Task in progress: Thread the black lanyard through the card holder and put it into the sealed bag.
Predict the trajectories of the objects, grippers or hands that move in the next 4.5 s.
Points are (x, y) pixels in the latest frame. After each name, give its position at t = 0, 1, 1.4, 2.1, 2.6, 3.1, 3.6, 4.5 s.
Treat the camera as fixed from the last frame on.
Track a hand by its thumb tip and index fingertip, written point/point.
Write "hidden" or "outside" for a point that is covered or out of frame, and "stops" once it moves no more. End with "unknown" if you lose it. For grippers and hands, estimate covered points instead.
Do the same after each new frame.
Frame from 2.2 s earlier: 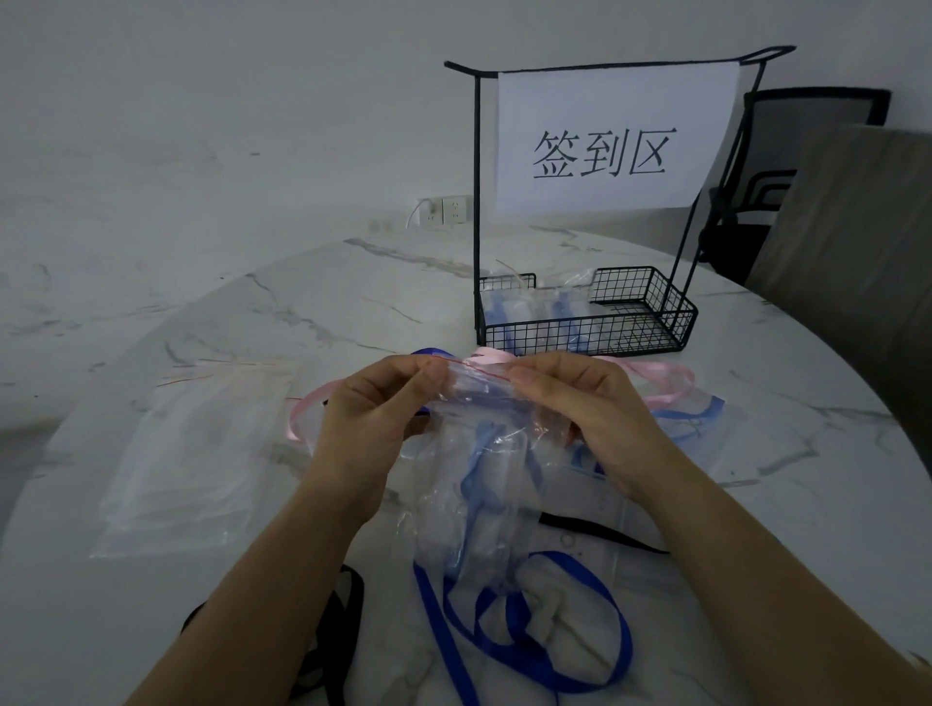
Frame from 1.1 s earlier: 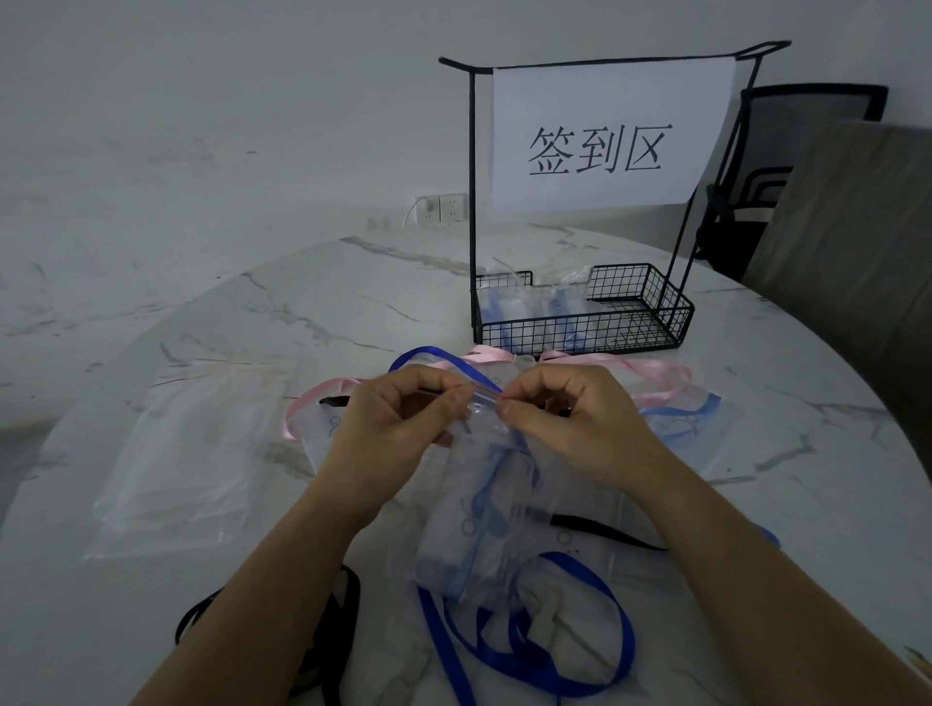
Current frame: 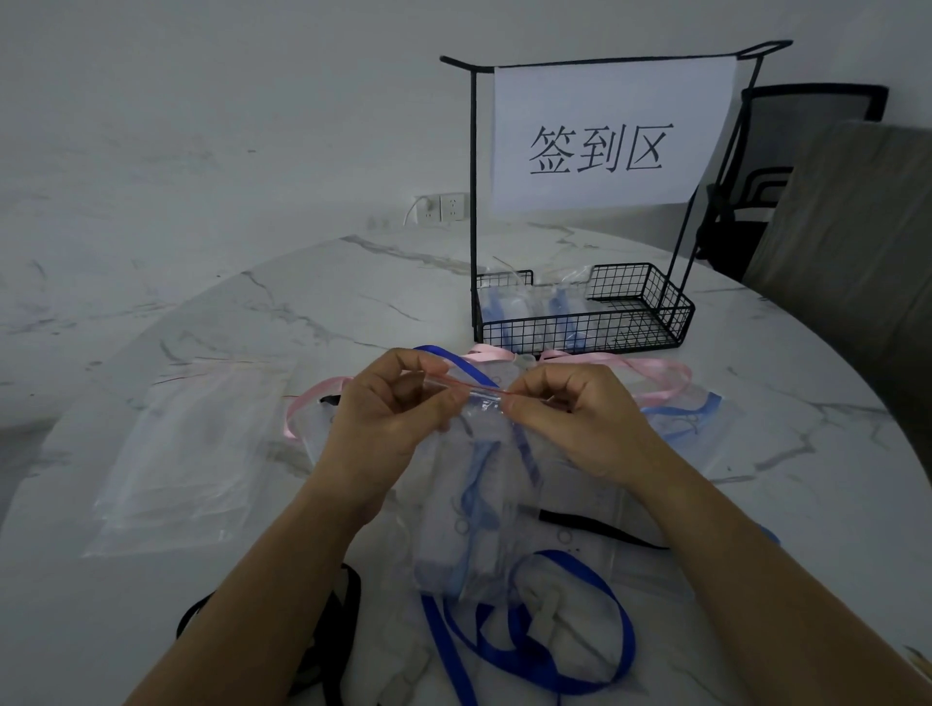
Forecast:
clear zip bag containing card holder with light blue lanyard: (470, 495) (460, 485) (451, 469) (554, 335) (635, 246) (600, 297) (614, 297) (614, 297)
card holder with dark blue lanyard: hidden hidden hidden (484, 432) (484, 432) (484, 432) (463, 433) (468, 436)
left hand: (462, 395)/(452, 376) (433, 382)/(424, 359) (416, 363)/(404, 353) (470, 434)/(465, 404) (469, 433)/(463, 406) (466, 427)/(465, 406) (424, 407)/(426, 402) (418, 395)/(416, 402)
right hand: (499, 398)/(499, 403) (517, 386)/(513, 386) (509, 375)/(496, 377) (574, 338)/(568, 339) (657, 245)/(648, 259) (636, 298)/(640, 299) (492, 380)/(490, 387) (513, 398)/(503, 383)

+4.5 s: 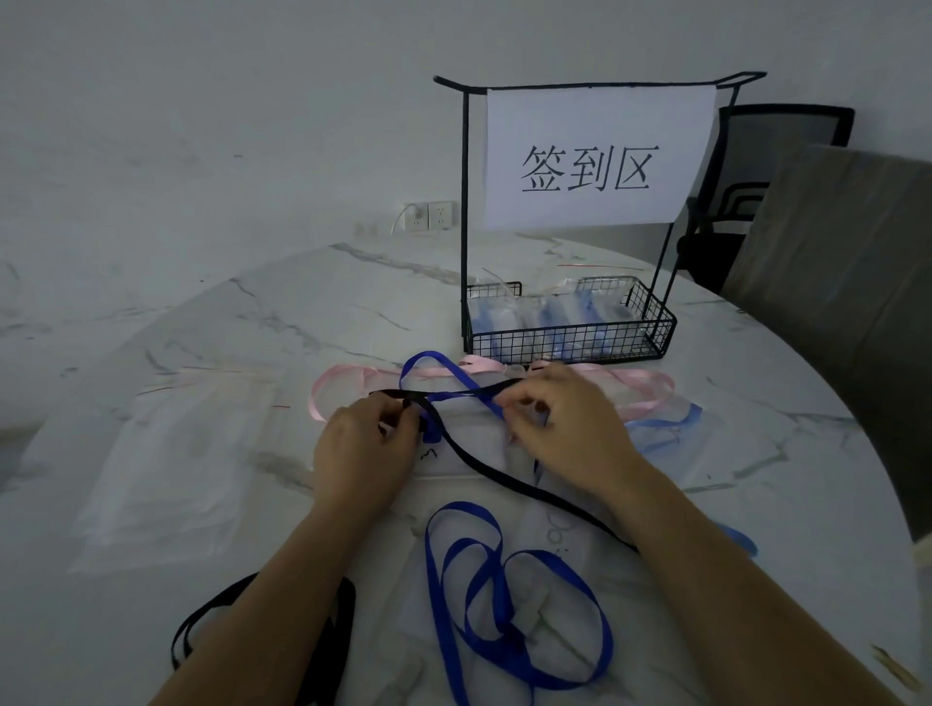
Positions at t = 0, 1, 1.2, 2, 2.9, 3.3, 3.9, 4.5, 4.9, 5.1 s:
card holder with dark blue lanyard: (459, 444) (486, 363) (460, 382) (398, 395) (456, 435) (459, 441) (408, 367) (461, 390) (441, 402) (443, 401)
left hand: (410, 404)/(408, 410) (367, 372)/(384, 377) (412, 374)/(411, 368) (360, 350)/(361, 352) (432, 389)/(450, 385) (450, 399)/(465, 383) (374, 356)/(392, 336) (401, 379)/(438, 382) (394, 369)/(426, 374) (399, 370)/(426, 369)
right hand: (503, 407)/(494, 392) (526, 358)/(523, 355) (495, 385)/(495, 380) (484, 385)/(480, 425) (542, 339)/(543, 357) (542, 339)/(511, 344) (460, 417)/(460, 448) (500, 361)/(487, 383) (476, 401)/(464, 367) (479, 398)/(465, 365)

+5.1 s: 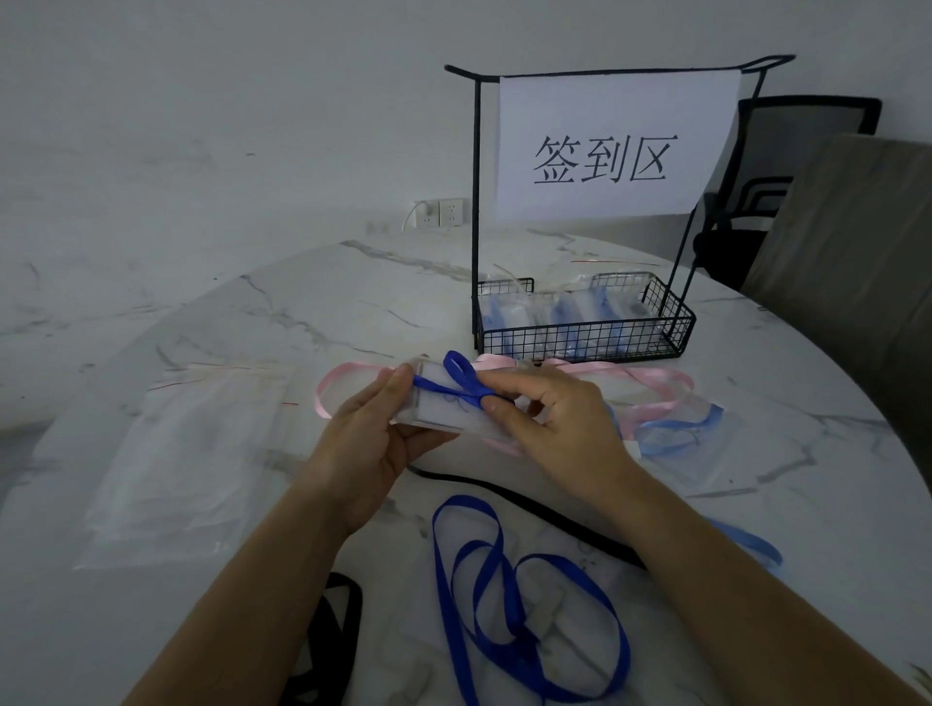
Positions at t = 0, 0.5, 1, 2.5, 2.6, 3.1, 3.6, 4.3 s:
card holder with dark blue lanyard: (451, 400) (462, 405) (460, 417) (495, 396) (497, 390) (515, 384) (505, 411) (483, 448)
clear zip bag with red seal line: (189, 451) (189, 451) (189, 451) (310, 407) (327, 400) (371, 422) (415, 404) (453, 398)
left hand: (407, 368)/(434, 367) (434, 371)/(463, 365) (429, 382)/(451, 392) (289, 400)/(292, 359) (310, 389)/(323, 361) (347, 387)/(357, 381) (391, 400)/(390, 398) (417, 399)/(427, 394)
right hand: (488, 397)/(474, 363) (485, 411)/(476, 403) (480, 408)/(476, 410) (494, 380)/(500, 374) (501, 376)/(509, 367) (518, 367)/(539, 347) (499, 394)/(509, 358) (472, 443)/(443, 392)

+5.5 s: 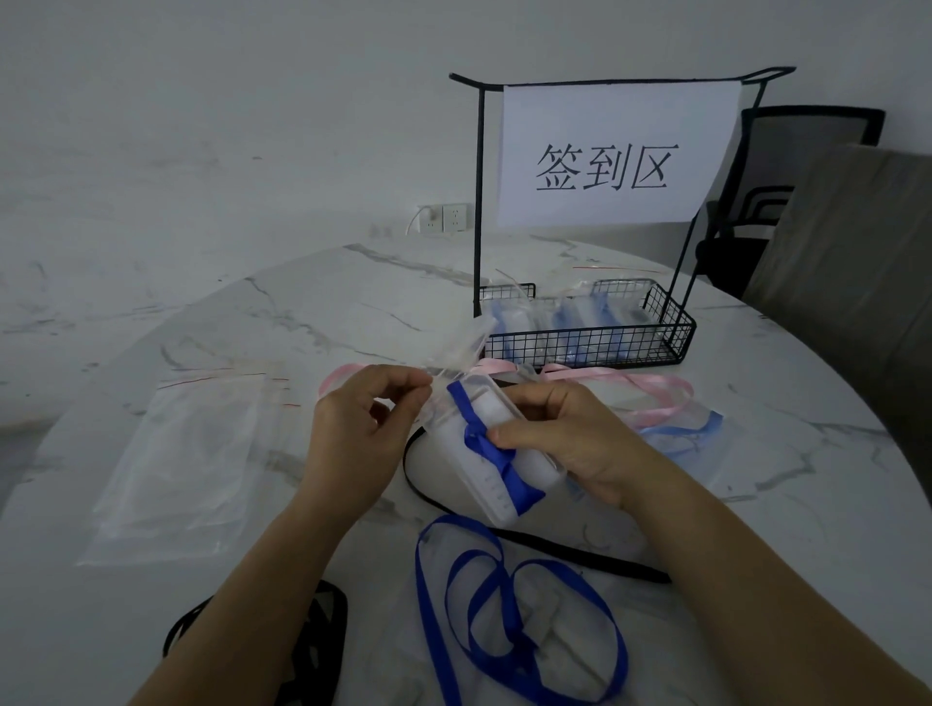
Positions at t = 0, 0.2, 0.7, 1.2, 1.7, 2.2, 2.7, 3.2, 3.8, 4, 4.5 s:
card holder with dark blue lanyard: (491, 448) (495, 418) (498, 421) (491, 452) (493, 438) (471, 459) (486, 437) (487, 471) (467, 506) (469, 517) (472, 522)
clear zip bag with red seal line: (457, 378) (462, 371) (470, 394) (448, 441) (428, 498) (440, 477) (481, 425) (477, 452) (461, 488) (463, 496) (467, 500)
left hand: (423, 391)/(429, 379) (431, 399)/(443, 394) (469, 428)/(482, 423) (414, 382)/(414, 343) (453, 422)/(465, 431) (430, 380)/(453, 380) (402, 351)/(427, 342) (395, 356)/(415, 354) (435, 377)/(449, 382) (448, 384)/(462, 392) (462, 392)/(471, 399)
right hand: (484, 437)/(473, 401) (489, 412)/(484, 386) (494, 400)/(493, 376) (492, 417)/(485, 387) (498, 375)/(489, 379) (488, 381)/(483, 382) (530, 345)/(515, 348) (489, 396)/(480, 401) (499, 387)/(485, 380) (491, 396)/(486, 396) (483, 413)/(478, 419)

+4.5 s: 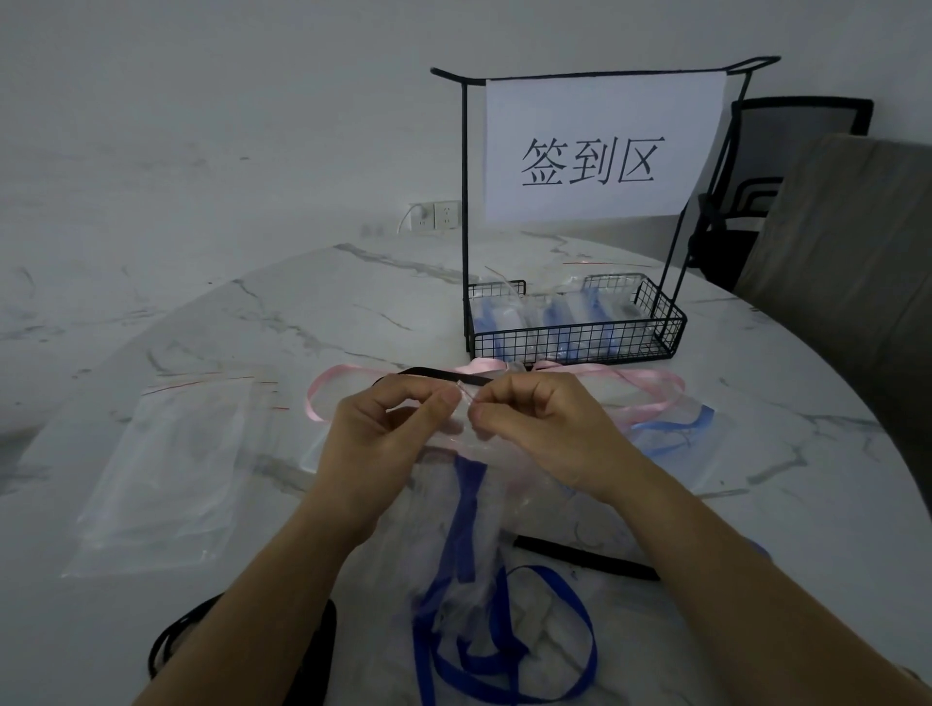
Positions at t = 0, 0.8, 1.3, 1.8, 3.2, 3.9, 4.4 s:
card holder with dark blue lanyard: (462, 524) (457, 526) (449, 520) (445, 512) (448, 506) (469, 403) (557, 298)
clear zip bag with red seal line: (456, 502) (453, 503) (445, 497) (441, 491) (442, 486) (465, 380) (565, 290)
left hand: (449, 393)/(459, 399) (445, 391)/(452, 396) (430, 386)/(434, 388) (412, 378)/(420, 383) (405, 374)/(417, 381) (341, 358)/(353, 356) (399, 420)/(392, 398)
right hand: (471, 413)/(466, 420) (480, 416)/(474, 419) (483, 415)/(480, 420) (490, 410)/(486, 419) (487, 383)/(483, 407) (490, 377)/(484, 401) (584, 292)/(572, 309)

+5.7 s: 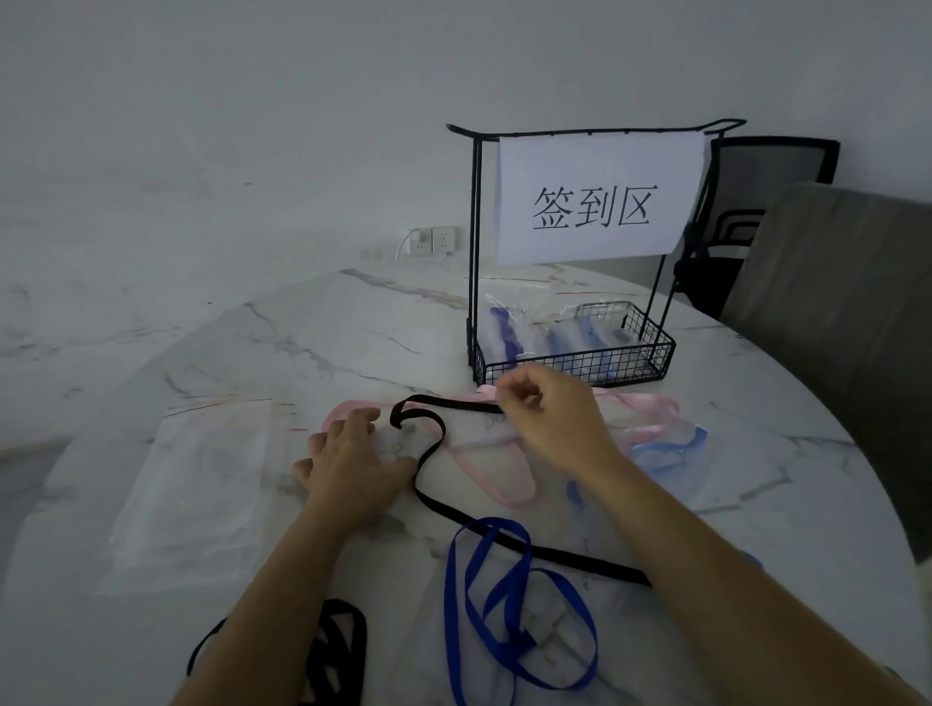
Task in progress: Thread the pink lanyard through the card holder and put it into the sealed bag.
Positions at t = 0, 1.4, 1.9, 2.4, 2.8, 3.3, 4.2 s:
card holder with black lanyard: (382, 448) (398, 428) (373, 408) (370, 402) (371, 399) (437, 424) (437, 396)
left hand: (406, 451)/(374, 410) (367, 395)/(402, 389) (353, 385)/(362, 389) (356, 398)/(364, 382) (353, 385)/(344, 363) (427, 409)/(407, 387) (404, 397)/(414, 379)
right hand: (499, 392)/(495, 390) (475, 424)/(468, 428) (472, 423)/(479, 444) (447, 473)/(476, 495) (477, 442)/(507, 479) (539, 383)/(525, 417) (482, 437)/(468, 462)

